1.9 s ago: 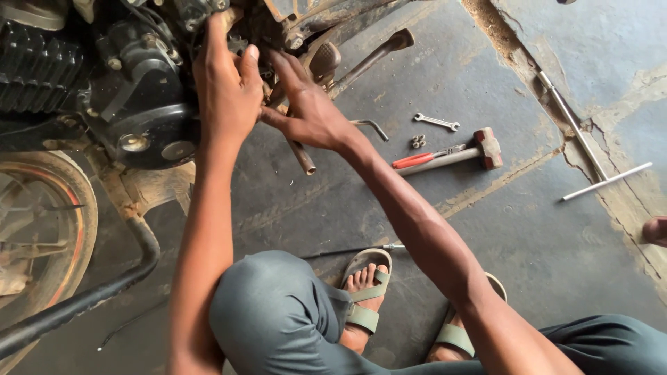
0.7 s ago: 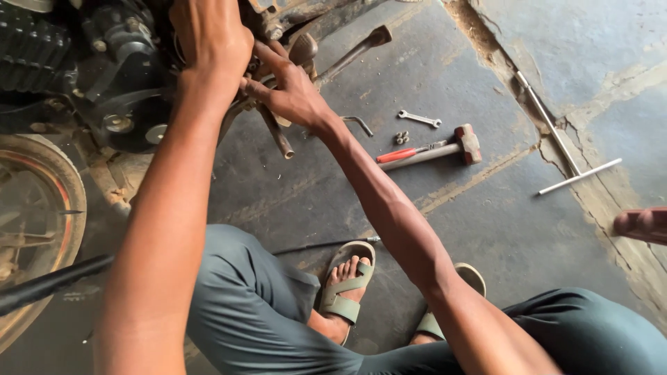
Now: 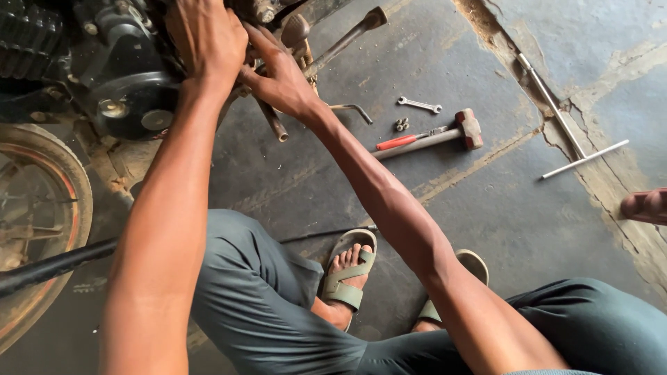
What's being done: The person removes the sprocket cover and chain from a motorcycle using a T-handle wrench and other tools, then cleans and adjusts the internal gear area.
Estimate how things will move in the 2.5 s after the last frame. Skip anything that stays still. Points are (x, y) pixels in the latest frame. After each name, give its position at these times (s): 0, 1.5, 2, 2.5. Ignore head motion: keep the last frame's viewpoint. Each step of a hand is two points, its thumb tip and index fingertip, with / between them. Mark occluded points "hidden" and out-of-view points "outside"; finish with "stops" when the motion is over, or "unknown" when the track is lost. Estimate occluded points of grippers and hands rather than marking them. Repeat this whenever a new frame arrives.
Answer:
right hand: (235, 70)/(239, 19) (245, 55)/(243, 44) (240, 70)/(244, 56) (228, 71)/(237, 20)

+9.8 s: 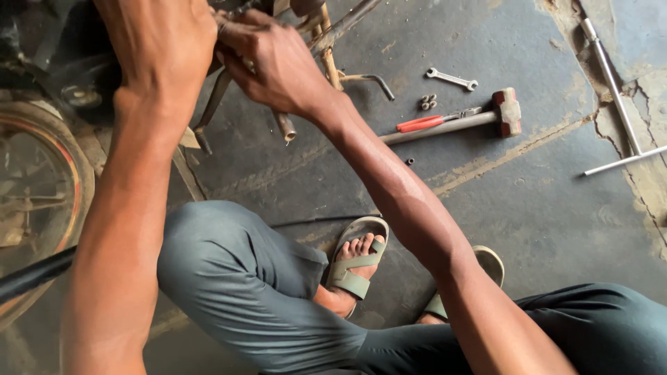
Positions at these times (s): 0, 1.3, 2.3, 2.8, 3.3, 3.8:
steel T-handle socket wrench: (615, 91) (615, 91) (511, 84) (345, 132) (252, 73) (222, 65)
rusty motorcycle drive chain: (222, 21) hidden (255, 16) (250, 8) outside outside
left hand: outside/(175, 10) (229, 56)/(210, 42) (278, 59)/(251, 26) (255, 70)/(251, 42) (231, 34)/(256, 34) (246, 37)/(253, 26)
right hand: (224, 56)/(214, 32) (487, 111)/(499, 104) (520, 105)/(492, 102) (416, 182)/(407, 172) (386, 174)/(380, 157) (341, 154)/(325, 148)

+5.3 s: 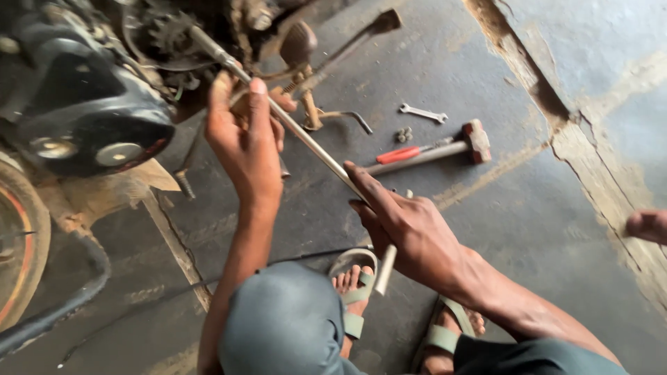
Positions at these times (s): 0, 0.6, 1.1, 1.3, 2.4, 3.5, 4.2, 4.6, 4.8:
steel T-handle socket wrench: (302, 135) (327, 151) (285, 181) (273, 167) (248, 170) (260, 151) (226, 165) (215, 151) (209, 150)
left hand: (257, 81)/(255, 64) (262, 62)/(264, 61) (251, 71)/(266, 91) (247, 73)/(256, 89) (281, 281)/(274, 306) (246, 95)/(251, 96) (292, 161)/(220, 109) (424, 237)/(403, 211) (408, 240)/(380, 241)
right hand: (359, 216)/(353, 164) (341, 215)/(342, 157) (298, 237)/(306, 173) (311, 227)/(305, 182) (311, 232)/(314, 198) (299, 210)/(282, 202) (307, 211)/(292, 214) (288, 211)/(287, 209) (283, 207)/(289, 209)

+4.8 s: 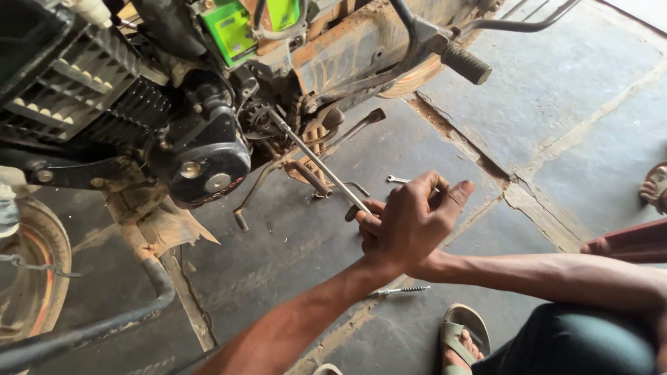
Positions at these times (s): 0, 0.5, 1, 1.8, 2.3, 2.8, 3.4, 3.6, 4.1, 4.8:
steel T-handle socket wrench: (323, 167) (329, 170) (331, 160) (327, 174) (325, 176) (319, 176) (310, 183) (313, 184) (306, 181) (306, 176)
left hand: (471, 185)/(446, 206) (472, 188)/(445, 214) (379, 247)/(379, 259) (328, 173)/(337, 168) (319, 171)/(326, 176) (315, 169)/(319, 171) (433, 213)/(419, 222) (435, 220)/(415, 228) (425, 218)/(406, 239) (343, 217)/(351, 206)
right hand: (361, 214)/(358, 222) (369, 227)/(360, 212) (394, 235)/(385, 207) (382, 230)/(373, 214) (363, 220)/(356, 219) (363, 216)/(363, 227) (368, 233)/(353, 225) (375, 229)/(354, 225) (399, 213)/(364, 218) (383, 222)/(362, 202)

